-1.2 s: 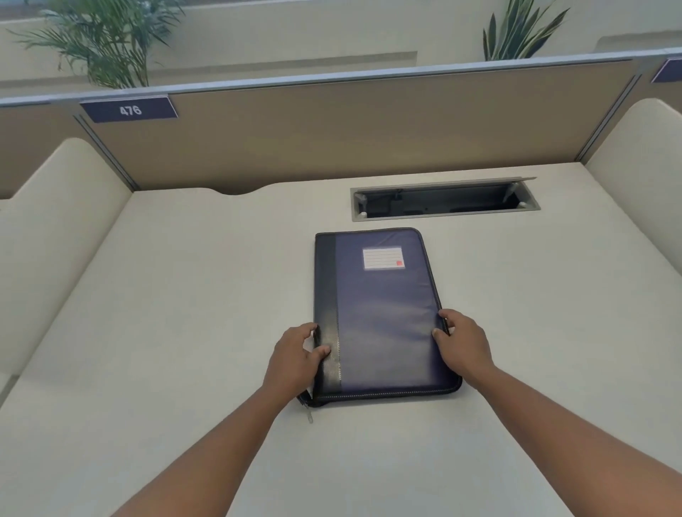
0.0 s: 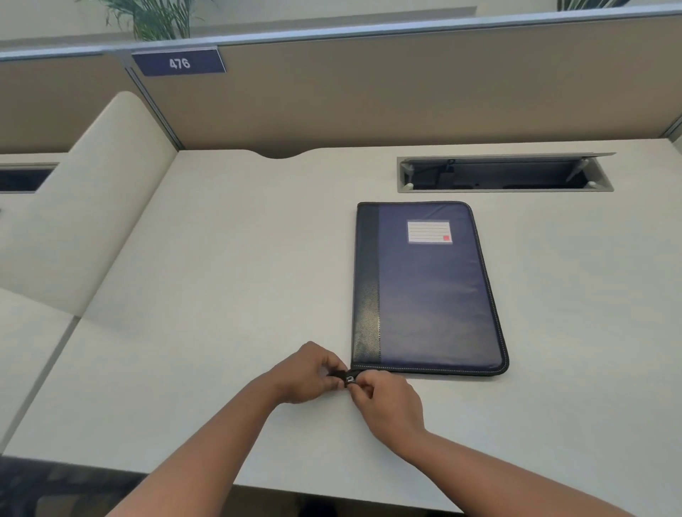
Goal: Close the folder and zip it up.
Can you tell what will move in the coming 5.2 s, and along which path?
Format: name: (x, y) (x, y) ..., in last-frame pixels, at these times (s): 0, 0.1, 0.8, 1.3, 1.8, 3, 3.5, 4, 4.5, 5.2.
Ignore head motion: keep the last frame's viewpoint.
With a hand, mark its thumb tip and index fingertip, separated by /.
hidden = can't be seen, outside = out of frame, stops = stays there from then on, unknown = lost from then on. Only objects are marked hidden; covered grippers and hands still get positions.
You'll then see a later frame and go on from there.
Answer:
left hand: (342, 382)/(348, 384) (343, 378)/(346, 382) (344, 367)/(340, 372) (393, 380)/(394, 336) (392, 371)/(396, 334) (377, 365)/(382, 341) (382, 369)/(375, 351) (513, 315)/(498, 304) (496, 295)/(500, 296) (481, 228)/(483, 230)
right hand: (351, 383)/(360, 394) (353, 382)/(362, 394) (430, 379)/(442, 396) (432, 378)/(442, 397) (427, 379)/(436, 402) (516, 356)/(515, 368) (504, 318)/(503, 325) (501, 337)/(507, 352) (494, 340)/(512, 352) (494, 338)/(512, 344)

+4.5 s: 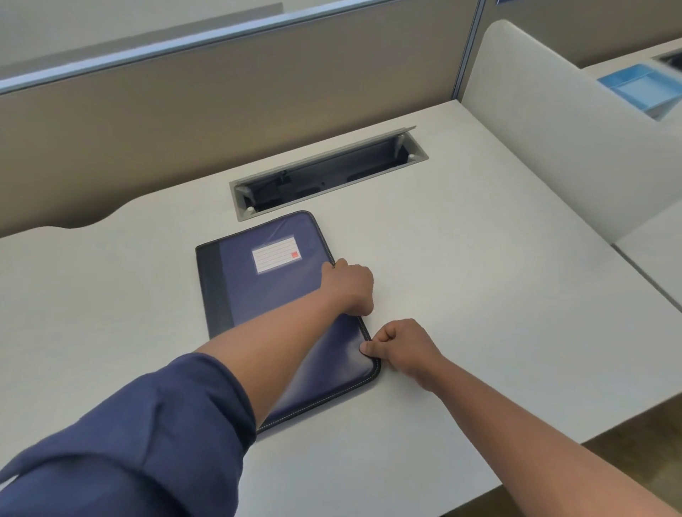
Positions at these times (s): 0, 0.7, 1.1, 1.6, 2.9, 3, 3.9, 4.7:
left hand: (353, 301)/(356, 300) (323, 235)/(325, 237) (322, 234)/(325, 238) (334, 246)/(337, 249) (193, 242)/(191, 240) (187, 245)/(185, 243) (227, 339)/(209, 318) (262, 435)/(225, 352)
right hand: (361, 349)/(380, 354) (361, 348)/(377, 347) (328, 270)/(340, 271) (330, 276)/(339, 274) (330, 276)/(339, 272) (330, 276)/(338, 273) (336, 316)/(340, 291) (307, 374)/(332, 310)

